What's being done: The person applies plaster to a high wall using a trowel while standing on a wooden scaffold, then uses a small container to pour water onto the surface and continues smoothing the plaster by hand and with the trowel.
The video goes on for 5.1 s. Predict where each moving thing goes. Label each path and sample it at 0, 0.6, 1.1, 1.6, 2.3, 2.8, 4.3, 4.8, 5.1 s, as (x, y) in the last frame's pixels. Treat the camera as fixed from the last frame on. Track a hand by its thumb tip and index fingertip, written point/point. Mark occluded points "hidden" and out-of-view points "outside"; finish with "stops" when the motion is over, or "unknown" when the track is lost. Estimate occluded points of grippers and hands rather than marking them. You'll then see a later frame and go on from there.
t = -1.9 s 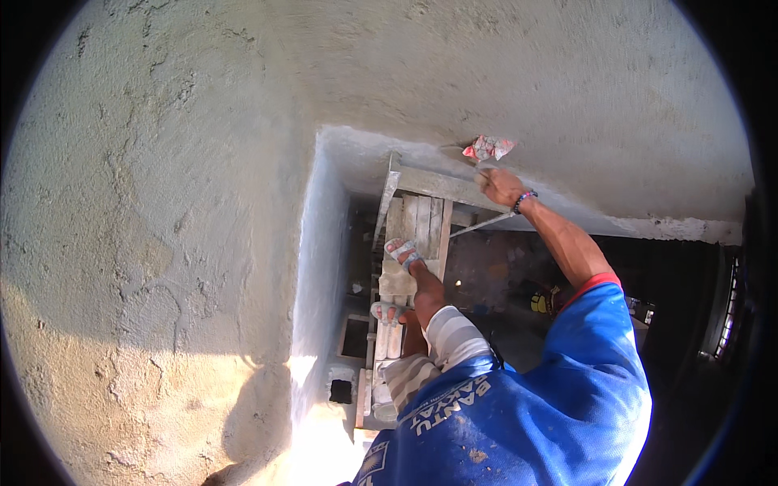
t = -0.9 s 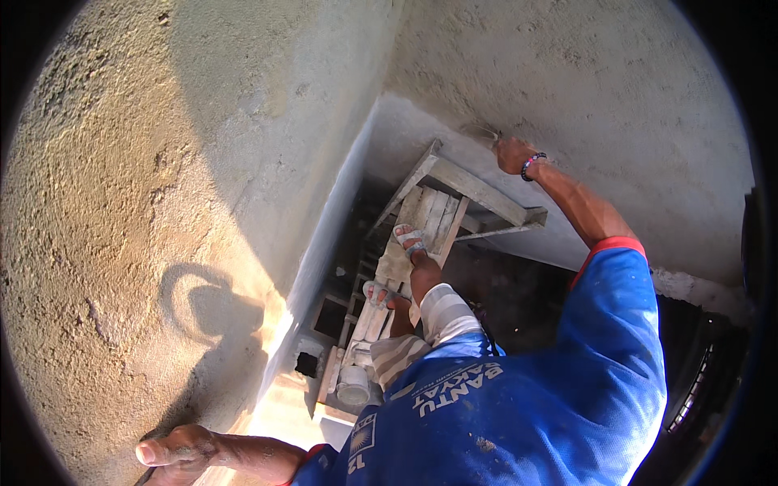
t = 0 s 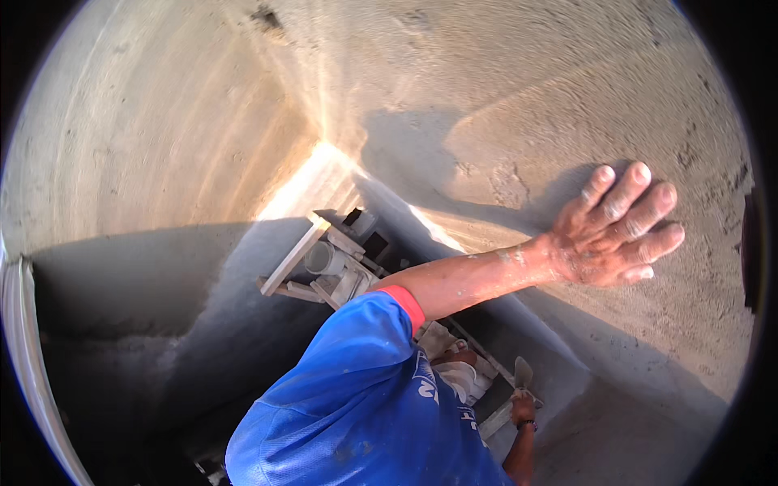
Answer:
pointed steel trowel with wooden handle: (523, 378) (482, 296) (478, 212) (474, 217) (486, 215) (475, 212) (466, 206) (476, 201) (479, 204)
left hand: (636, 275)/(672, 232) (669, 258)/(699, 228) (528, 368)/(510, 349) (368, 359)/(365, 346) (341, 355)/(344, 356) (319, 349)/(328, 358) (349, 393)/(354, 394) (315, 377)/(320, 376) (322, 377)/(327, 381)
right hand: (514, 396)/(515, 395) (508, 310)/(509, 295) (499, 268)/(504, 247) (487, 267)/(491, 246) (497, 264)/(505, 247) (489, 261)/(495, 244) (483, 257)/(490, 237) (488, 253)/(499, 234) (489, 254)/(499, 234)

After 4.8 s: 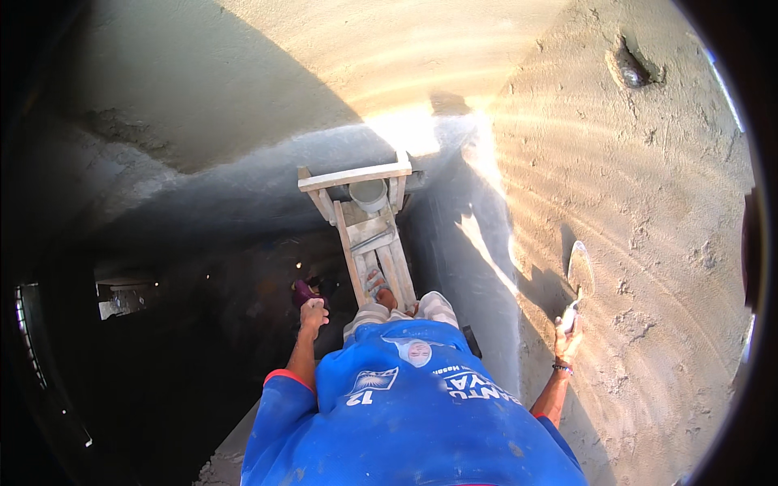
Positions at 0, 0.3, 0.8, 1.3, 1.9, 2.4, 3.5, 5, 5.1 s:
pointed steel trowel with wooden handle: (579, 282) (577, 284) (573, 281) (572, 278) (525, 156) (530, 1) outside hidden hidden
left hand: (322, 300)/(325, 301) (324, 302)/(326, 308) (262, 152)/(248, 165) outside unknown
right hand: (559, 320)/(571, 313) (557, 321)/(569, 313) (555, 319)/(566, 310) (551, 321)/(571, 317) (510, 203)/(518, 196) (524, 41)/(523, 37) outside outside outside

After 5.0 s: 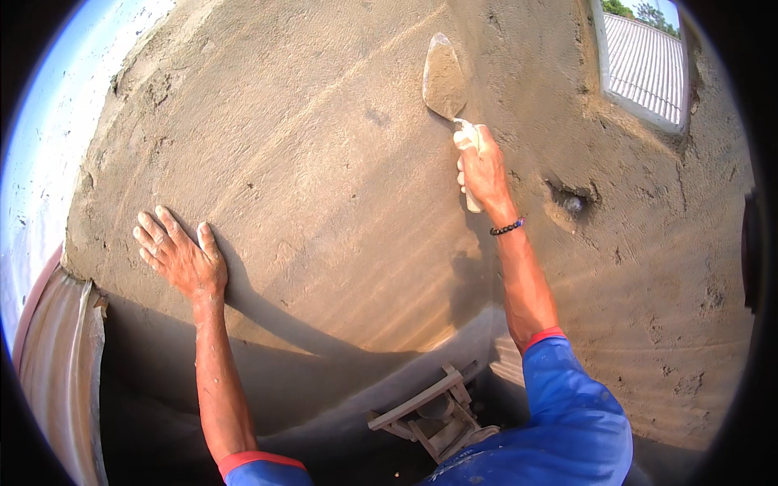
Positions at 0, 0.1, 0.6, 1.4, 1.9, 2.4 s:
pointed steel trowel with wooden handle: (449, 98) (423, 95) (394, 4) outside (405, 215) (458, 234)
right hand: (452, 140)/(458, 143) (442, 135)/(448, 140) (417, 27)/(423, 37) outside/(414, 9) (420, 256)/(425, 244) (449, 259)/(449, 262)

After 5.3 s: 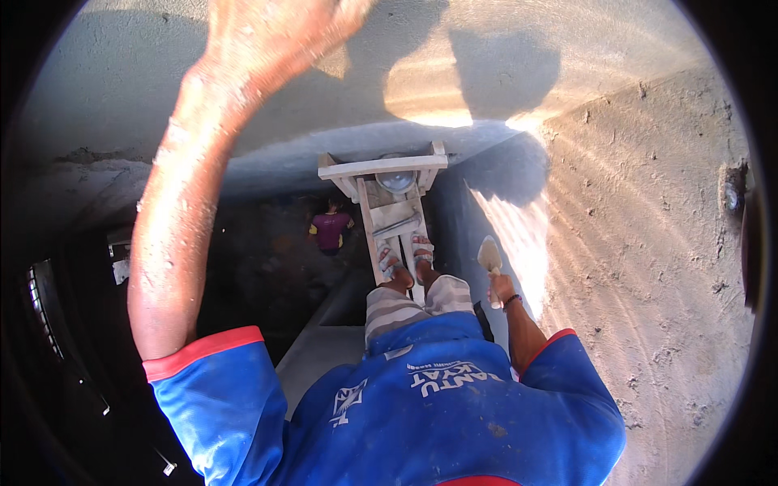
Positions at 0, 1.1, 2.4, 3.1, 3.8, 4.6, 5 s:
pointed steel trowel with wooden handle: (490, 262) (489, 251) (403, 175) (406, 166) (402, 167) (401, 171) (398, 174)
left hand: (444, 31)/outside (340, 320)/(337, 315) (349, 328)/(347, 327) (346, 253)/(341, 250) (334, 239)/(327, 234) unknown
right hand: (488, 274)/(490, 280) (494, 270)/(498, 272) (410, 179)/(413, 175) (411, 168)/(413, 165) (415, 169)/(416, 164) (407, 170)/(412, 165) (406, 176)/(413, 169)

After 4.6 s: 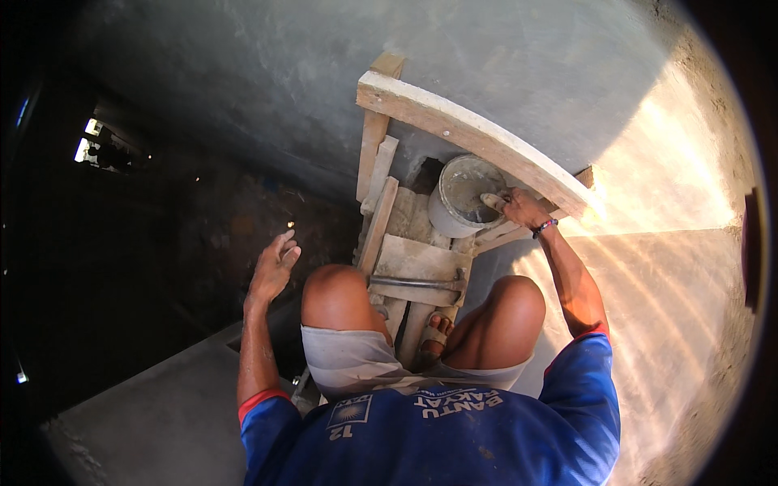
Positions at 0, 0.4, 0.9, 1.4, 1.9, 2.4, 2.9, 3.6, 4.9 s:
pointed steel trowel with wooden handle: (481, 198) (478, 198) (489, 199) (525, 239) (498, 254) (485, 258) (486, 262) (511, 266) (333, 214)
right hand: (496, 201)/(502, 198) (493, 208)/(505, 205) (522, 231)/(524, 218) (519, 288)/(528, 272) (490, 293)/(499, 278) (495, 247)/(501, 229) (505, 237)/(509, 219) (521, 306)/(531, 288) (460, 210)/(461, 210)

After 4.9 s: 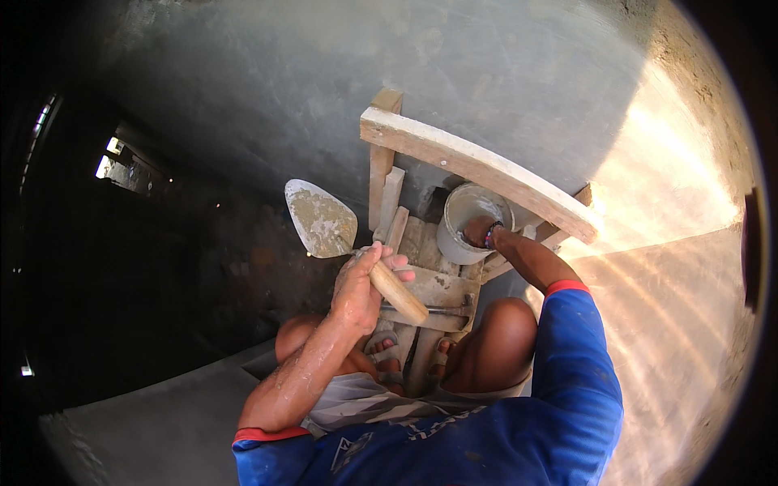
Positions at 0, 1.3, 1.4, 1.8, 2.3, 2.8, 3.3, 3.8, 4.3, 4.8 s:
pointed steel trowel with wooden handle: (340, 241) (359, 231) (348, 235) (354, 232) (334, 232) (318, 238) (315, 236) (353, 227) (360, 226) (359, 222)
cup cut from a clear plastic bottle: hidden (483, 226) (462, 223) (474, 209) (461, 216) (208, 57) hidden outside hidden outside
left hand: (375, 245)/(387, 252) (396, 243)/(407, 251) (390, 244)/(401, 252) (396, 245)/(405, 251) (379, 236)/(386, 240) (362, 235)/(373, 235) (361, 236)/(371, 237) (400, 234)/(406, 237) (404, 236)/(413, 238) (405, 232)/(412, 234)
right hand: (471, 237)/(472, 237) (481, 221)/(482, 221) (471, 212)/(474, 218) (481, 224)/(485, 224) (474, 236)/(482, 232) (200, 27)/(225, 26) unknown

